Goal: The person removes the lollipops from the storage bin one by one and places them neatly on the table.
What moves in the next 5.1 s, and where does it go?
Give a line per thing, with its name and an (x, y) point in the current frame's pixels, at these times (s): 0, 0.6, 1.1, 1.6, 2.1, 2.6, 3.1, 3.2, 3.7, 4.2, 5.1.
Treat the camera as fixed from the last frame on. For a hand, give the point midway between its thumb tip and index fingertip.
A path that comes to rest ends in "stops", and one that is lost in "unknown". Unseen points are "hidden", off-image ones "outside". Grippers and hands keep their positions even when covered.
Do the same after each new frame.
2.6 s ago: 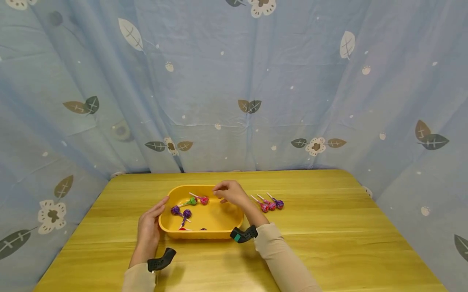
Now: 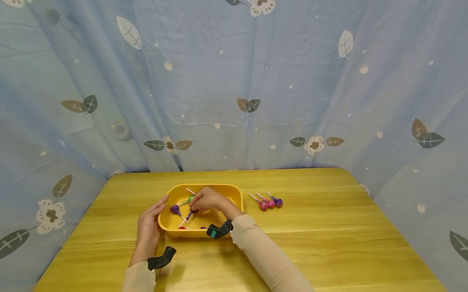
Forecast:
purple lollipop: (192, 213) (208, 205) (219, 202) (231, 199) (242, 194) (255, 189) (268, 188) (271, 188) (282, 193) (287, 197) (285, 201)
right hand: (188, 208) (205, 203) (218, 199) (229, 196) (241, 191) (255, 186) (269, 185) (272, 186) (282, 191) (288, 194) (284, 198)

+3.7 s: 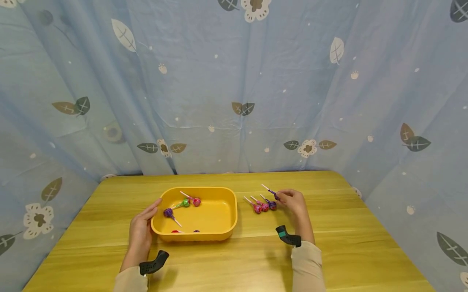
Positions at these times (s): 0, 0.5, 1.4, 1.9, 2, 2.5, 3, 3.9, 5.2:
right hand: (276, 194) (282, 196) (278, 200) (277, 202) (277, 202) (281, 197) (262, 190) (213, 190) (170, 205)

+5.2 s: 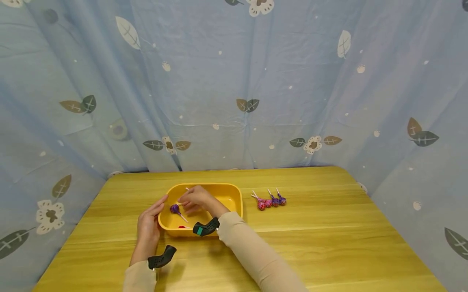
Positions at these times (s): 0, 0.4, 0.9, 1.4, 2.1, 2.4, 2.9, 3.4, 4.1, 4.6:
purple lollipop: (175, 209) (175, 209) (174, 212) (174, 217) (175, 220) (178, 210) (199, 202) (218, 196) (231, 192) (243, 185)
right hand: (176, 202) (173, 204) (169, 209) (167, 214) (166, 217) (172, 207) (195, 198) (217, 192) (230, 189) (243, 182)

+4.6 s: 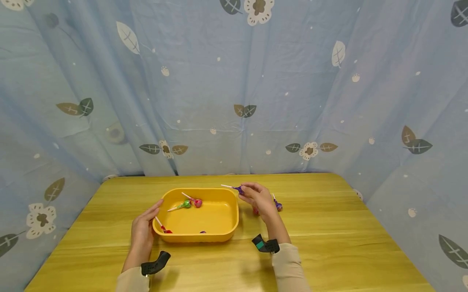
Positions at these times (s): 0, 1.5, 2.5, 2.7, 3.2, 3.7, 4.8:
purple lollipop: (240, 190) (284, 194) (286, 205) stops
right hand: (240, 187) (285, 192) (288, 202) (288, 203) (292, 200) (269, 190) (207, 193)

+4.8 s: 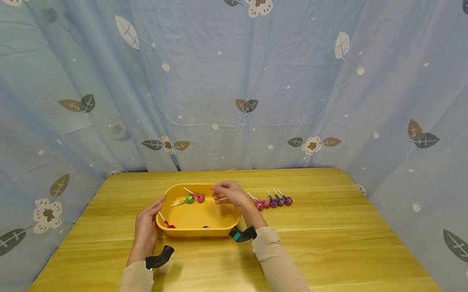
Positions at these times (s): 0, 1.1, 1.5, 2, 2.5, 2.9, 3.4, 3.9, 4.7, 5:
red lollipop: (170, 225) (170, 225) (169, 225) (170, 224) (180, 218) (193, 210) (209, 205) (225, 201) (247, 197) (255, 198)
right hand: (209, 189) (167, 216) (166, 222) (167, 226) (176, 215) (188, 207) (205, 200) (221, 196) (242, 193) (252, 193)

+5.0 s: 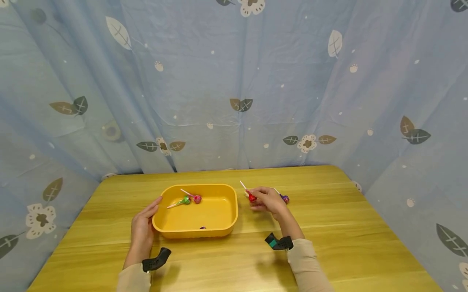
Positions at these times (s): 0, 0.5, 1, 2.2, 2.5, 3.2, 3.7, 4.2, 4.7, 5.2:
red lollipop: (252, 197) (275, 193) (291, 194) (290, 198) stops
right hand: (248, 192) (273, 187) (289, 190) (291, 195) (292, 195) (292, 194) (263, 191) (239, 187) (213, 184) (201, 187)

